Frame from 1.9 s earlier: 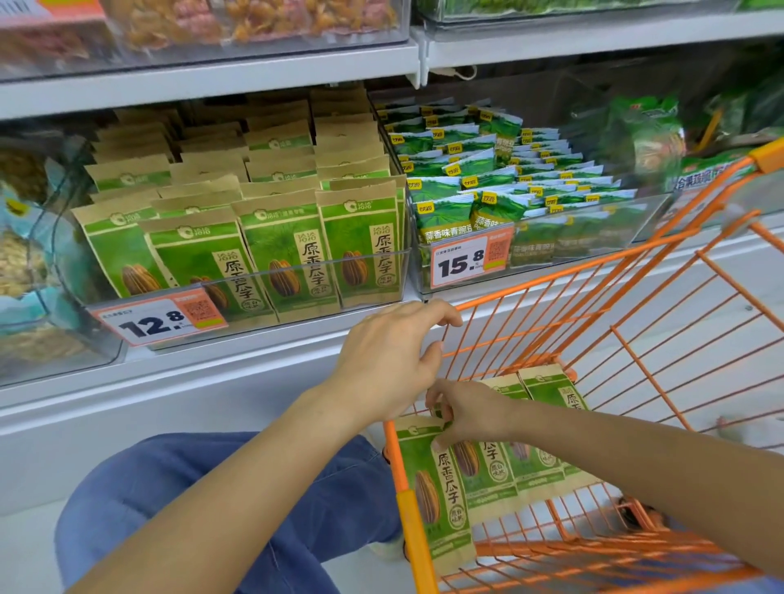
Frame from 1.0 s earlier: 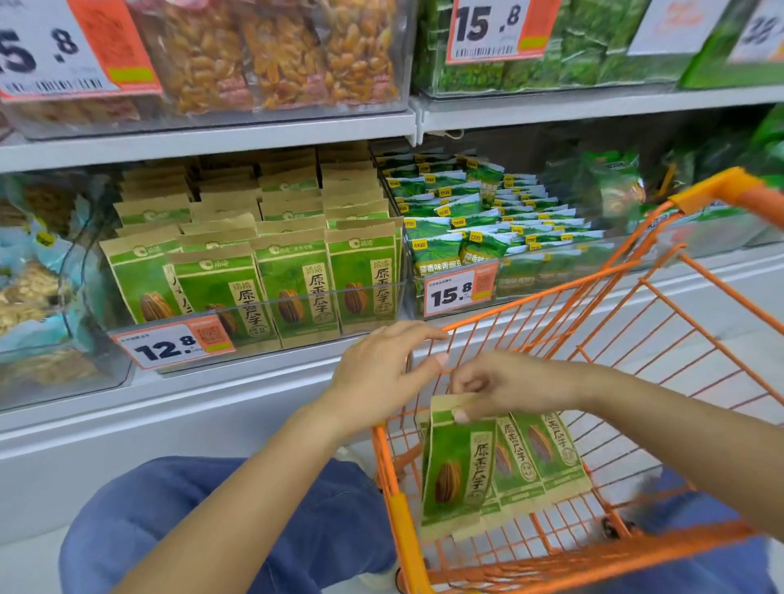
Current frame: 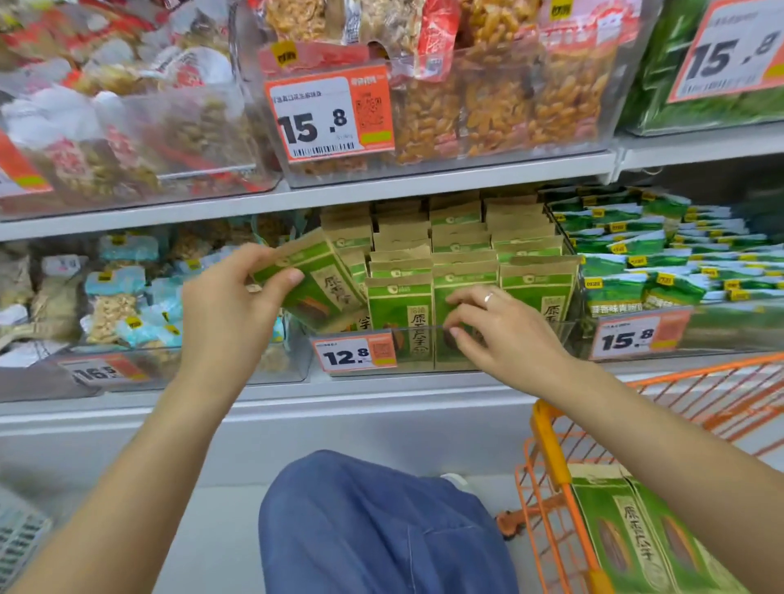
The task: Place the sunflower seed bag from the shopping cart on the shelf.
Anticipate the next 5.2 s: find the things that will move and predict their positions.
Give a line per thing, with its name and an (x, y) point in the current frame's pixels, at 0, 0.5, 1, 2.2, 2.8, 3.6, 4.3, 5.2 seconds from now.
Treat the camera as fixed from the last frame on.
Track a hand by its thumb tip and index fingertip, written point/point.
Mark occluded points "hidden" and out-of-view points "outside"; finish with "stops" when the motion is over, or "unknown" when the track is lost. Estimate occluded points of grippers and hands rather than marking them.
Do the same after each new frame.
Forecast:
green sunflower seed bag: (317, 282) (343, 302) (344, 305) (344, 303) (344, 303) (344, 303) hidden hidden
green sunflower seed bag: (685, 543) (685, 543) (685, 543) (685, 543) (690, 556) (643, 433) (334, 297) (353, 304)
left hand: (294, 269)/(285, 260) (343, 314)/(347, 240) (353, 316)/(339, 257) (491, 328)/(497, 307) (643, 431)/(640, 355) (627, 385)/(617, 338) (321, 282)/(306, 267) (351, 321)/(341, 255)
right hand: (455, 329)/(452, 330) (461, 338)/(456, 338) (463, 342)/(457, 341) (654, 441)/(643, 441) (654, 526)/(628, 455) (609, 341)/(613, 350) (451, 354)/(447, 352) (451, 359)/(450, 361)

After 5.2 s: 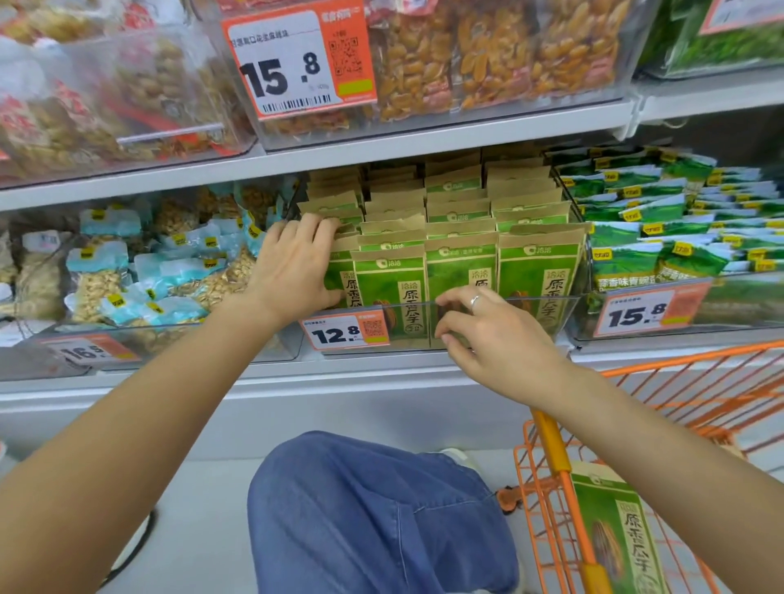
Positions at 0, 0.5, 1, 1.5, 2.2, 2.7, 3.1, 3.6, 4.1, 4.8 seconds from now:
green sunflower seed bag: (617, 539) (617, 539) (622, 550) (590, 565) (681, 433) (265, 240) (327, 284) (335, 285) (330, 283) (321, 288)
green sunflower seed bag: outside outside outside outside outside outside outside outside outside (763, 522)
left hand: (341, 297)/(330, 227) (545, 358)/(542, 336) (649, 407)/(640, 371) (657, 410)/(646, 377) (594, 323)/(605, 324) (250, 228)/(247, 209) (321, 285)/(308, 261) (335, 300)/(322, 241) (343, 279)/(320, 232) (662, 402)/(677, 344)
right hand: (446, 337)/(445, 339) (631, 412)/(613, 411) (613, 497)/(619, 480) (594, 535)/(598, 510) (695, 393)/(681, 383) (455, 308)/(442, 294) (467, 326)/(452, 320) (466, 326)/(453, 326) (505, 326)/(488, 327) (723, 484)/(749, 485)

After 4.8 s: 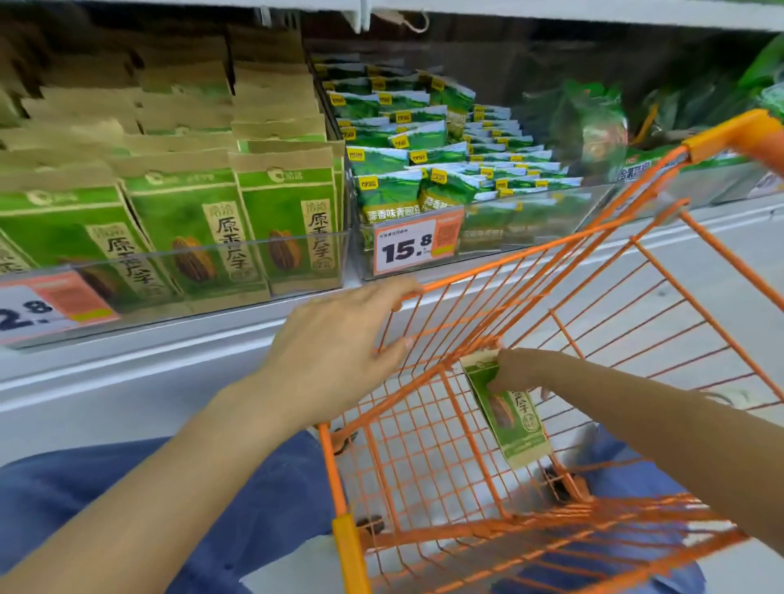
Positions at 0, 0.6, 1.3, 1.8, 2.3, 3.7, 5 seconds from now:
green sunflower seed bag: (508, 408) (501, 411) outside outside outside outside outside
left hand: (419, 333)/(430, 274) (413, 325)/(428, 271) (51, 219)/(12, 165) outside outside outside outside
right hand: (487, 385)/(504, 379) (475, 392)/(488, 382) (97, 243)/(60, 177) outside outside outside (47, 172)/(80, 176)

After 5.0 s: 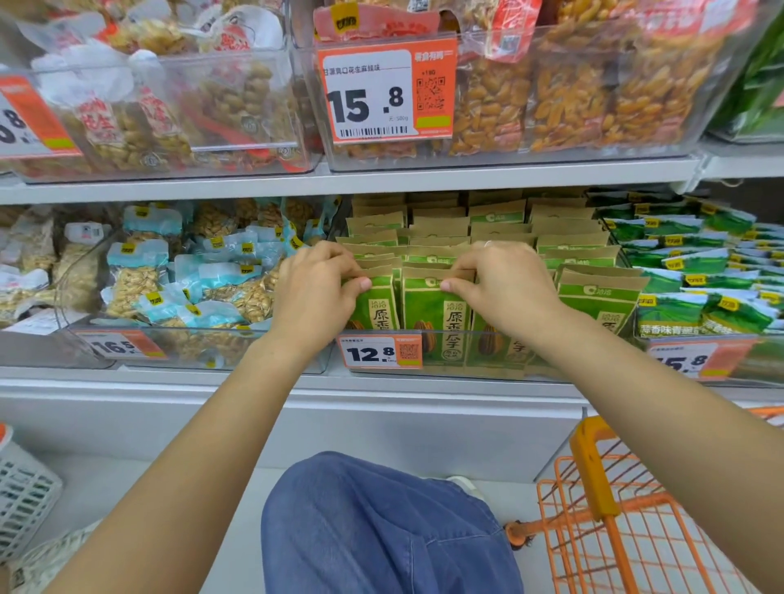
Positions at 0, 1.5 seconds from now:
left hand: (366, 274)/(359, 272) (415, 230)/(402, 203)
right hand: (436, 275)/(443, 277) (419, 295)/(442, 228)

